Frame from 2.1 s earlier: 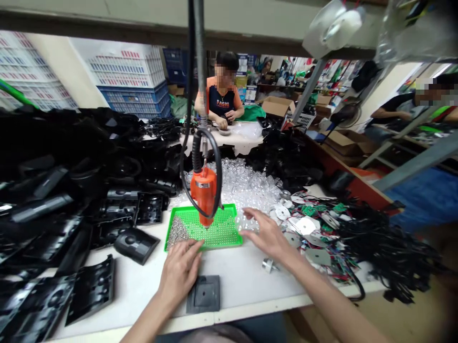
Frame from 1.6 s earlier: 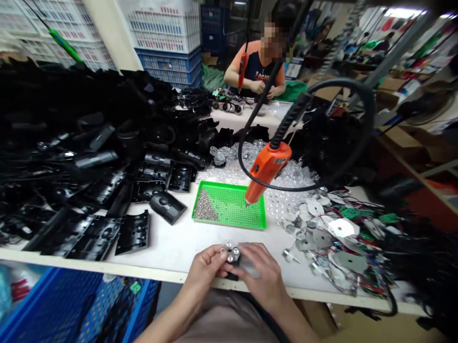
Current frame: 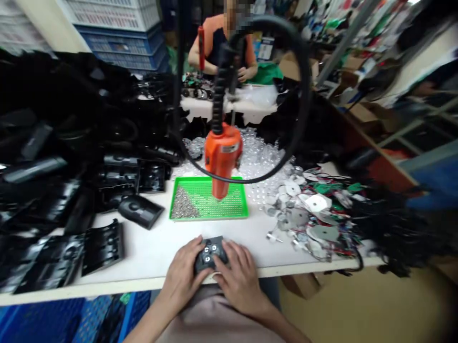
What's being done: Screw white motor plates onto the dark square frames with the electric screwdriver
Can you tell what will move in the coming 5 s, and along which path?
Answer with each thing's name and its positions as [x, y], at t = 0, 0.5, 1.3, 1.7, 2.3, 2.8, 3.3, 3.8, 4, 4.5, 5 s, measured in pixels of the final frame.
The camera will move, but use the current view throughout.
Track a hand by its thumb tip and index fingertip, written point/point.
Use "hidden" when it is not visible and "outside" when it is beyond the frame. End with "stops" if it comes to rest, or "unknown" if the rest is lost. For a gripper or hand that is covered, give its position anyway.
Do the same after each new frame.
dark square frame: [211, 255] [216, 247] hidden hidden hidden hidden hidden hidden hidden [204, 251] [204, 251]
white motor plate with black cable: hidden hidden hidden hidden [330, 202] [335, 200] [321, 201] [355, 206] [344, 206] [248, 219] [247, 223]
left hand: [209, 264]/[204, 246] [204, 264]/[208, 249] [329, 224]/[338, 196] [349, 197]/[344, 184] [324, 194]/[331, 189] [346, 180]/[331, 189] [312, 193]/[318, 186] [381, 203]/[354, 167] [338, 178]/[347, 192] [267, 222]/[251, 218] [257, 223]/[246, 222]
right hand: [216, 271]/[215, 256] [343, 209]/[332, 203] [452, 185]/[434, 180] outside unknown

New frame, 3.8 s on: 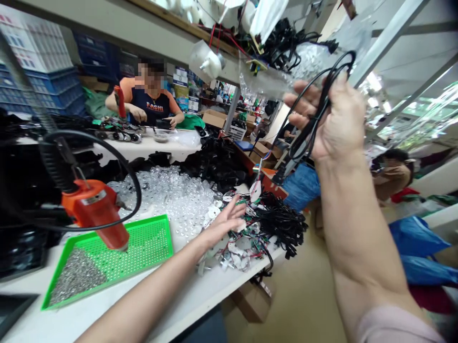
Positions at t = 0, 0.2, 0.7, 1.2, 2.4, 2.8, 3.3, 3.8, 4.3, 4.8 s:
white motor plate with black cable: [240, 223] [233, 225] [145, 269] [155, 273] [160, 294] [149, 292] [152, 315] outside outside [108, 337]
left hand: [245, 218]/[238, 194] [221, 206]/[238, 213] [158, 265]/[154, 265] [161, 268]/[159, 271] [142, 297]/[151, 302] [135, 295]/[143, 293] [146, 313]/[159, 312] outside outside outside/[89, 328]
right hand: [343, 74]/[316, 82] [318, 96]/[296, 98] [243, 187]/[241, 193] [149, 338]/[158, 322] outside/[160, 321] outside/[150, 342] [173, 310]/[168, 295] outside outside [122, 342]/[104, 330]

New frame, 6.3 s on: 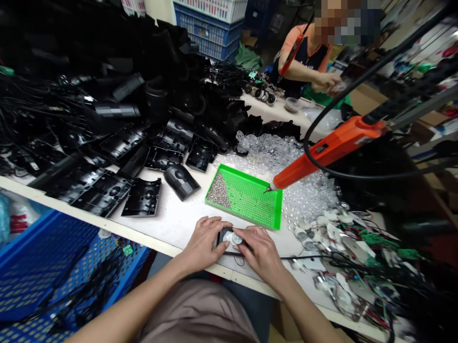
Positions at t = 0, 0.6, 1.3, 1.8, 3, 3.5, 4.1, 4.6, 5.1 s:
dark square frame: [228, 240] [236, 242] [241, 242] [240, 242] [237, 244] stops
left hand: [225, 242]/[232, 227] [224, 240]/[232, 217] [235, 240]/[242, 229] [236, 242]/[243, 231] [234, 243]/[238, 215] [225, 240]/[231, 224] [224, 240]/[231, 229] [225, 239]/[230, 221] [223, 236]/[230, 221]
right hand: [240, 244]/[232, 232] [256, 261]/[254, 252] [242, 263]/[237, 270] [248, 259]/[244, 248] [251, 261]/[245, 247] [238, 243]/[234, 232] [238, 244]/[234, 232] [238, 243]/[233, 235] [239, 242]/[233, 236]

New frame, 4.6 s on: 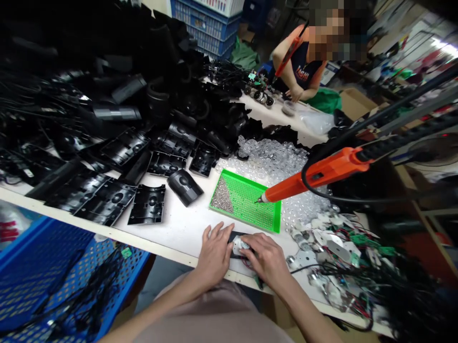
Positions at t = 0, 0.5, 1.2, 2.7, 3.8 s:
dark square frame: [240, 246] [238, 246] [237, 247] [245, 244] [245, 235]
white motor plate with black cable: [240, 246] [240, 246] [241, 248] [244, 245] [245, 235]
orange electric screwdriver: [318, 175] [318, 175] [318, 175] [318, 175] [347, 196]
left hand: [229, 243]/[234, 226] [227, 241]/[234, 225] [232, 242]/[234, 227] [238, 253]/[241, 235] [244, 236]/[244, 228]
right hand: [243, 248]/[238, 240] [244, 247]/[238, 241] [246, 250]/[241, 243] [249, 269]/[245, 275] [305, 199]/[311, 182]

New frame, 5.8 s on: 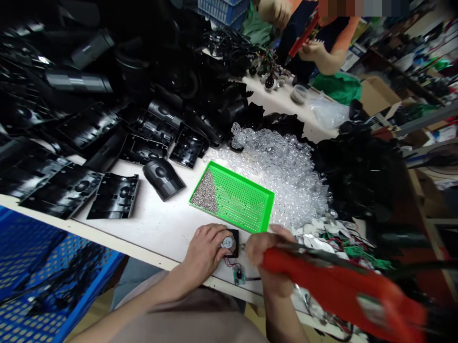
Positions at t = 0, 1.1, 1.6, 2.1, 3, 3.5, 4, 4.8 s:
orange electric screwdriver: [340, 289] [341, 253] [311, 256] [326, 252] [357, 243] [294, 258] [312, 290] [305, 227]
left hand: [228, 245]/[231, 235] [229, 245]/[231, 234] [229, 246]/[232, 235] [228, 246]/[232, 236] [229, 249]/[224, 228] stops
right hand: [294, 268]/[279, 221] [305, 256]/[289, 211] [263, 253]/[252, 247] unknown

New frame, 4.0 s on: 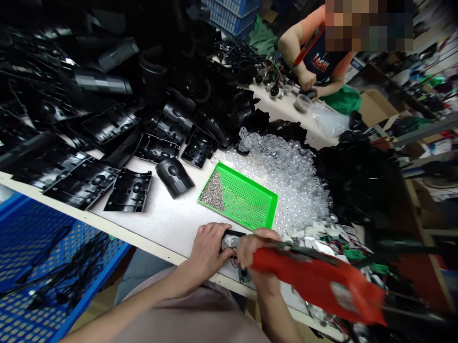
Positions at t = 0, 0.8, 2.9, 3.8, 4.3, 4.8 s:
white motor plate with black cable: [230, 243] [233, 242] [230, 242] [249, 250] [242, 249] [4, 289]
orange electric screwdriver: [318, 280] [310, 226] [297, 259] [318, 128] stops
left hand: [229, 244]/[231, 228] [234, 245]/[231, 229] [232, 245]/[232, 232] [254, 267]/[249, 233] [247, 255]/[255, 246] outside/[63, 260]
right hand: [276, 259]/[260, 228] [282, 222]/[285, 205] [253, 256]/[241, 224] [273, 280]/[273, 263] [416, 328]/[418, 311] outside

